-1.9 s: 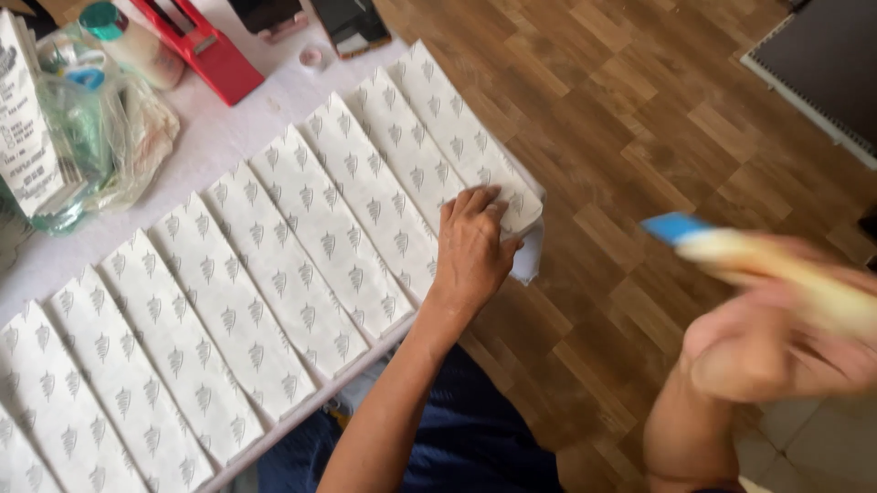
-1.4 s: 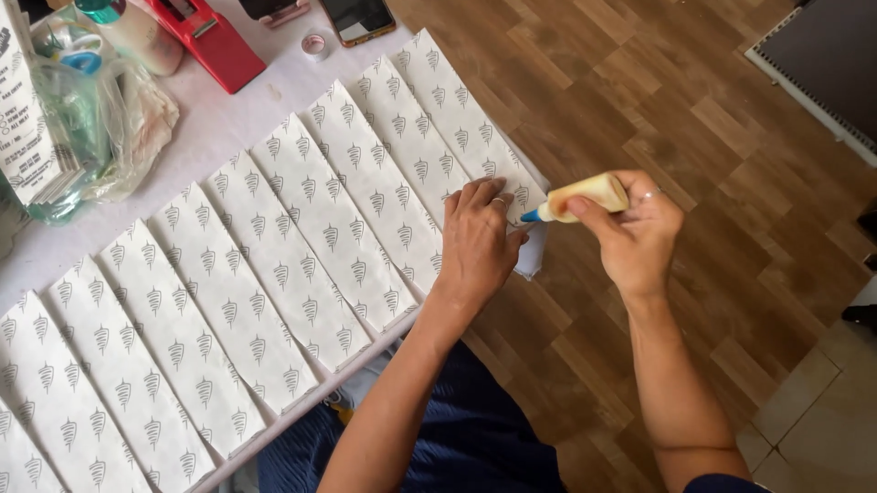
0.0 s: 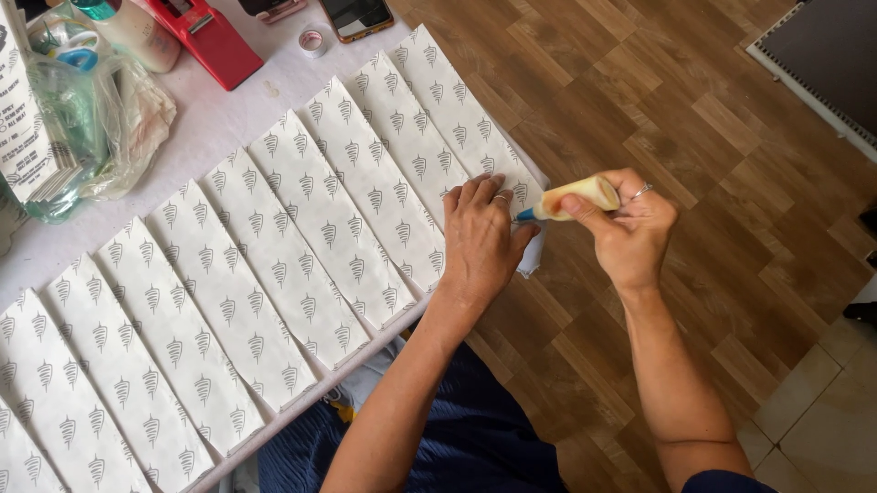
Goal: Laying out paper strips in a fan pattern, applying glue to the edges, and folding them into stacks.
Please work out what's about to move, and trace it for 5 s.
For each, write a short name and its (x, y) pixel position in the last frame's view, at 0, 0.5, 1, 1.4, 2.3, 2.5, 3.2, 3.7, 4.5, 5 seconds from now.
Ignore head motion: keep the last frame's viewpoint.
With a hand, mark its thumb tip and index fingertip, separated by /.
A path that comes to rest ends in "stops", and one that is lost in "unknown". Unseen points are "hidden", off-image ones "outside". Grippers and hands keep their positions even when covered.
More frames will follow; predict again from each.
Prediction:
yellowish glue bottle with blue nozzle: (573, 200) (591, 191) (610, 191) (571, 198) (606, 193) (557, 211) (564, 210) (522, 232) (573, 214) (492, 254)
left hand: (533, 230)/(507, 196) (532, 226)/(509, 196) (523, 207)/(510, 196) (505, 204)/(507, 195) (471, 215)/(470, 213) (481, 248)/(468, 226) (485, 253)/(467, 224) (458, 244)/(466, 222) (423, 243)/(428, 240) (444, 304)/(427, 266)
right hand: (567, 196)/(586, 187) (574, 184)/(594, 177) (604, 182)/(627, 184) (564, 194)/(586, 185) (605, 186)/(626, 185) (552, 209)/(574, 196) (547, 204)/(564, 197) (517, 230)/(533, 223) (574, 208)/(596, 197) (486, 254)/(499, 247)

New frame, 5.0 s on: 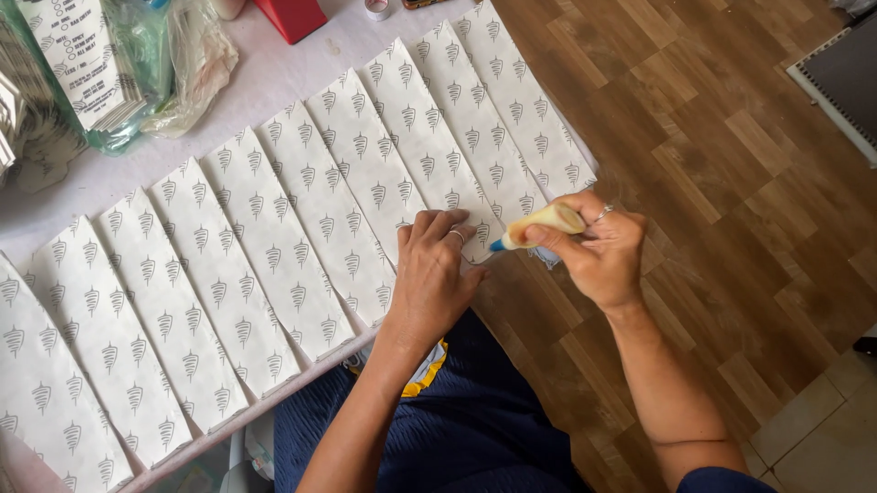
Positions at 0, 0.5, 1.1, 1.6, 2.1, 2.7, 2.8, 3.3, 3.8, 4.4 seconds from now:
yellowish glue bottle with blue nozzle: (543, 226) (563, 216) (571, 213) (495, 247) (506, 241) (496, 246) (513, 239) (430, 280) (435, 274) (439, 277)
left hand: (484, 275)/(471, 235) (483, 252)/(471, 235) (459, 239)/(472, 236) (433, 297)/(421, 267) (431, 286)/(422, 265) (403, 271)/(421, 267) (401, 275)/(419, 268) (381, 324)/(375, 302) (383, 316)/(374, 300) (351, 311)/(373, 304)
right hand: (536, 226)/(552, 219) (557, 213)/(571, 210) (563, 208)/(580, 196) (491, 247)/(506, 243) (508, 238)/(520, 235) (491, 247)/(504, 240) (507, 239)/(524, 227) (424, 280)/(436, 279) (421, 276)/(434, 276) (434, 278)/(446, 269)

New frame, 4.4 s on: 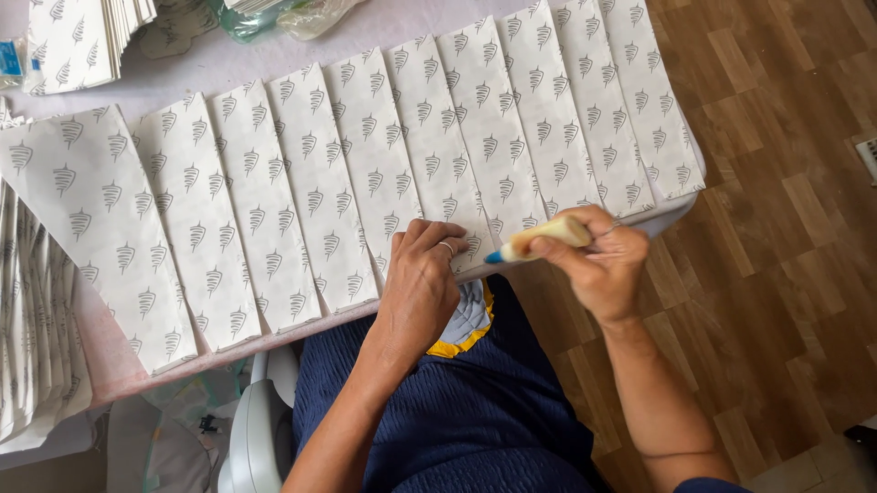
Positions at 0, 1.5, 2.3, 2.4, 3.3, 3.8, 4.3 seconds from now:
yellowish glue bottle with blue nozzle: (544, 238) (441, 263) (398, 277) (387, 281) (371, 284) (378, 276) (287, 307)
left hand: (445, 251)/(466, 250) (386, 270)/(403, 266) (351, 320)/(346, 289) (352, 325)/(346, 286) (323, 299)/(345, 289) (276, 307)/(278, 302) (286, 348)/(274, 310)
right hand: (539, 238)/(554, 232) (438, 264)/(447, 259) (392, 279)/(402, 274) (385, 284)/(394, 277) (368, 287)/(378, 277) (352, 288)/(368, 274) (284, 313)/(293, 305)

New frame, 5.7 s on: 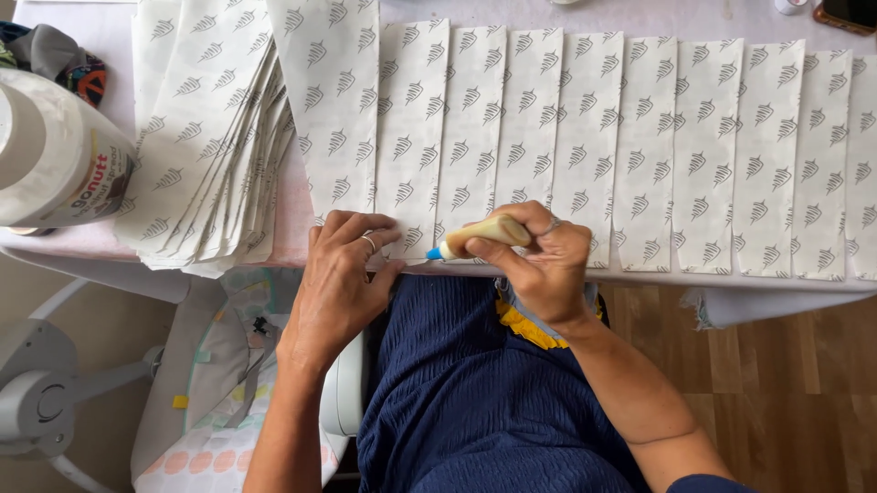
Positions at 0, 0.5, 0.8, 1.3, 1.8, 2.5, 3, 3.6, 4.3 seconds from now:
yellowish glue bottle with blue nozzle: (484, 237) (444, 234) (471, 232) (473, 234) (399, 224) (409, 217) (384, 231) outside outside
left hand: (400, 262)/(398, 240) (401, 270)/(398, 241) (402, 257)/(400, 239) (373, 244)/(397, 241) (336, 254)/(333, 235) (332, 256)/(331, 233) (305, 252)/(331, 232) (286, 236)/(307, 225) (281, 241)/(308, 223)
right hand: (461, 243)/(468, 235) (421, 236)/(427, 228) (447, 238)/(455, 233) (451, 238)/(457, 233) (374, 235)/(389, 226) (382, 223)/(394, 218) (356, 237)/(367, 228) outside outside

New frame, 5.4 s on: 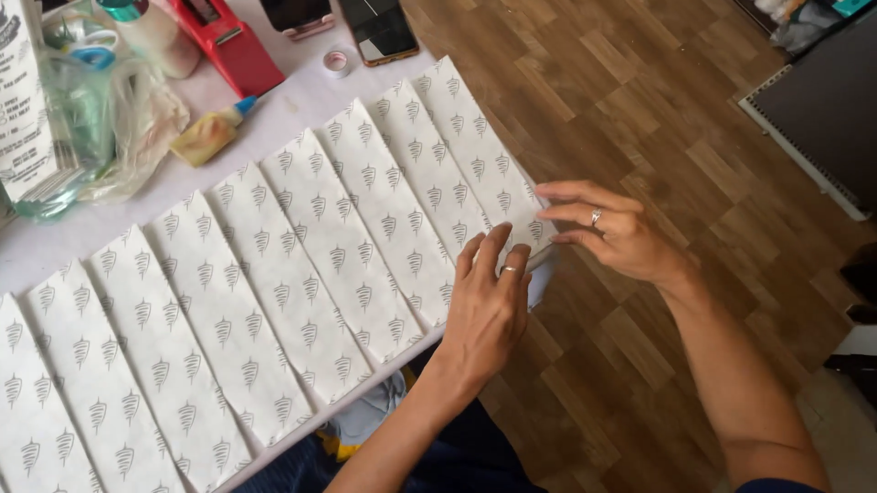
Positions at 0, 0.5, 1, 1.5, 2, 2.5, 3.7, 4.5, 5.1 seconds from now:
left hand: (525, 262)/(522, 254) (536, 259)/(527, 258) (533, 259)/(529, 260) (519, 257)/(514, 258) (517, 256)/(511, 239) (520, 254)/(507, 237) (489, 289)/(486, 295) (477, 290)/(474, 276) (480, 287)/(477, 278)
right hand: (549, 238)/(534, 215) (559, 236)/(554, 239) (554, 235)/(550, 240) (542, 234)/(557, 220) (531, 225)/(546, 207) (527, 226)/(543, 203) (517, 267)/(516, 272) (502, 251)/(512, 255) (490, 259)/(504, 252)

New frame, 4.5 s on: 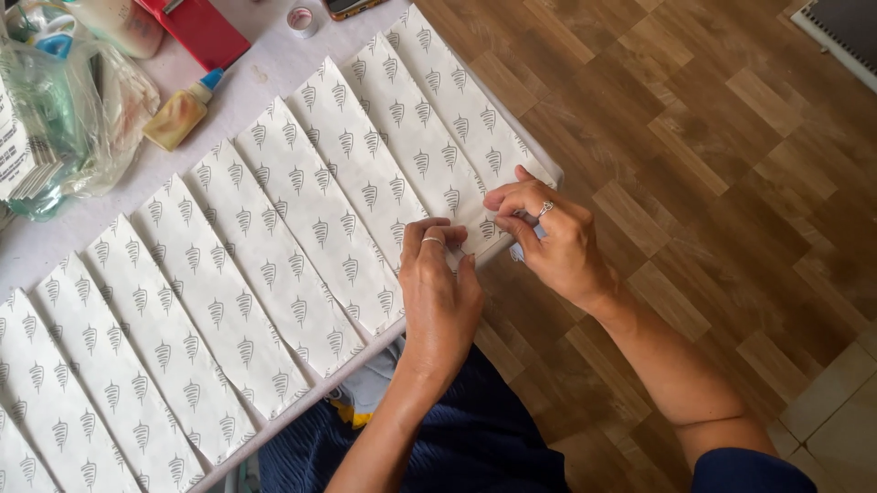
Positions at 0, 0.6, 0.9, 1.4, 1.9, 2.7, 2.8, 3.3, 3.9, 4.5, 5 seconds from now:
left hand: (469, 258)/(464, 244) (472, 255)/(468, 246) (458, 289)/(452, 271) (432, 302)/(428, 297) (427, 288)/(413, 290) (425, 291)/(411, 273) (429, 292)/(415, 276) (384, 339)/(374, 320) (372, 333)/(371, 330) (368, 328)/(359, 316) (367, 329)/(365, 314)
right hand: (490, 214)/(502, 219) (477, 225)/(492, 216) (485, 237)/(465, 229) (466, 271)/(458, 266) (446, 268)/(461, 262) (448, 252)/(447, 254) (423, 271)/(438, 251) (408, 314)/(386, 303) (399, 296)/(400, 308) (383, 300)/(387, 296) (370, 305)/(370, 292)

